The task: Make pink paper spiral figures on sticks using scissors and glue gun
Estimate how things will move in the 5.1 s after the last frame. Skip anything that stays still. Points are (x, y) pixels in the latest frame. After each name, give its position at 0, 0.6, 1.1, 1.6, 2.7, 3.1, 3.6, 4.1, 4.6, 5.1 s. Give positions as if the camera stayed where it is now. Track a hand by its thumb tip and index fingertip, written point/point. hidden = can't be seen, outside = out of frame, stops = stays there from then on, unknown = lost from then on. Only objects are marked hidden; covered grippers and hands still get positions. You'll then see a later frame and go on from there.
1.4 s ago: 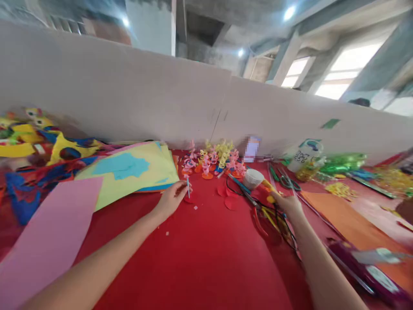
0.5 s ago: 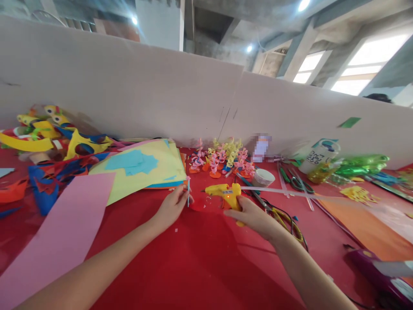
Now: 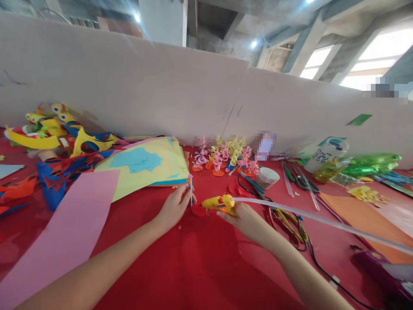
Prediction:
yellow glue gun: (221, 204) (221, 204) (220, 205) hidden (231, 200) (238, 195) (274, 193) (293, 192) (288, 197) (288, 197)
blue stick with pink paper top: (191, 191) (193, 191) (193, 191) (193, 187) (201, 194) stops
left hand: (192, 191)/(193, 195) (194, 193)/(195, 199) (194, 192)/(195, 198) (194, 189)/(195, 192) (202, 196)/(202, 199) (201, 197)/(202, 201) (200, 197)/(201, 199) stops

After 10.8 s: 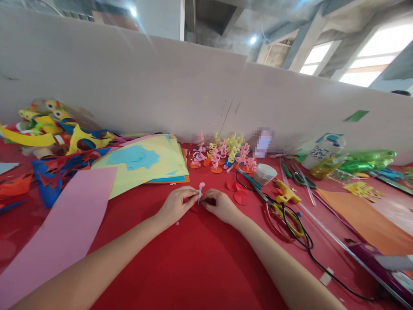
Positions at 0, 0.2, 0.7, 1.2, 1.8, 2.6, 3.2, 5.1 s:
right hand: (204, 204)/(199, 204) (202, 204)/(199, 204) (202, 205)/(200, 206) (206, 205)/(199, 205) (200, 203)/(198, 204) (199, 204)/(197, 204) (203, 202)/(198, 202) (246, 185)/(238, 202)

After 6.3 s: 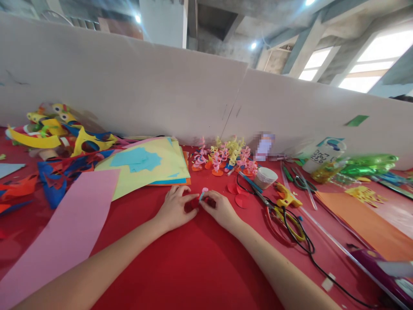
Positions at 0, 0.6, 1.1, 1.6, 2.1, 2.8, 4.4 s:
blue stick with pink paper top: (202, 196) (200, 194) (198, 191) (198, 191) (198, 191) (149, 195) (208, 179)
red paper disc base: (197, 207) (199, 206) (199, 204) (199, 204) (199, 204) (139, 203) (204, 187)
pink paper sheet: (70, 226) (70, 226) (70, 226) (70, 226) (70, 226) (70, 226) (41, 237)
left hand: (195, 209)/(200, 197) (197, 208)/(199, 198) (199, 208)/(199, 196) (179, 186)/(184, 191) (151, 156)/(153, 161) (161, 131)/(171, 144) (118, 169)/(93, 173)
right hand: (202, 202)/(198, 201) (201, 202)/(198, 201) (205, 202)/(200, 199) (222, 187)/(220, 192) (222, 186)/(223, 192) (150, 198)/(150, 190) (204, 185)/(205, 182)

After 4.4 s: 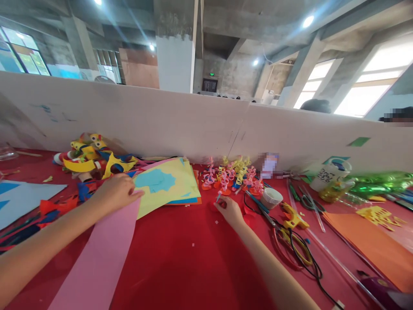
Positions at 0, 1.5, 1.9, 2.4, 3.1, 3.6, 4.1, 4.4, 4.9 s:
pink paper sheet: (106, 250) (156, 288) (174, 251) (178, 243) (181, 241) stops
left hand: (147, 192)/(130, 196) outside (184, 278)/(183, 284) (188, 262)/(188, 269) (182, 259)/(187, 258) (181, 257)/(193, 255) (181, 262)/(202, 264) stops
right hand: (216, 203)/(216, 200) (208, 307)/(205, 296) (218, 280)/(214, 281) (222, 264)/(219, 267) (224, 257)/(229, 264) (228, 257)/(234, 262) (229, 259)/(221, 251) (214, 279)/(204, 265) (255, 263)/(243, 260)

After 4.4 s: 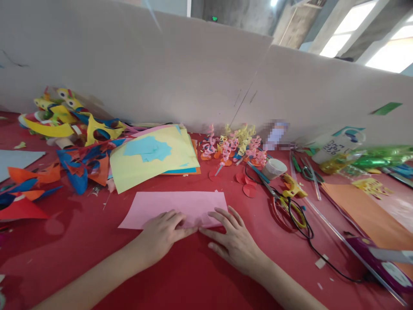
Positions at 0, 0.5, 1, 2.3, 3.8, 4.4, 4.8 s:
pink paper sheet: (176, 208) (177, 208) (196, 212) (202, 214) (202, 215) (184, 197) (199, 188)
left hand: (178, 228)/(199, 229) (175, 227)/(199, 229) (198, 232)/(203, 236) (165, 237)/(169, 232) (147, 237)/(154, 232) (121, 165)/(165, 180) (188, 173)/(191, 166)
right hand: (210, 242)/(200, 230) (250, 227)/(239, 224) (210, 233)/(210, 230) (203, 243)/(193, 238) (185, 250)/(173, 239) (212, 195)/(212, 196) (232, 166)/(227, 171)

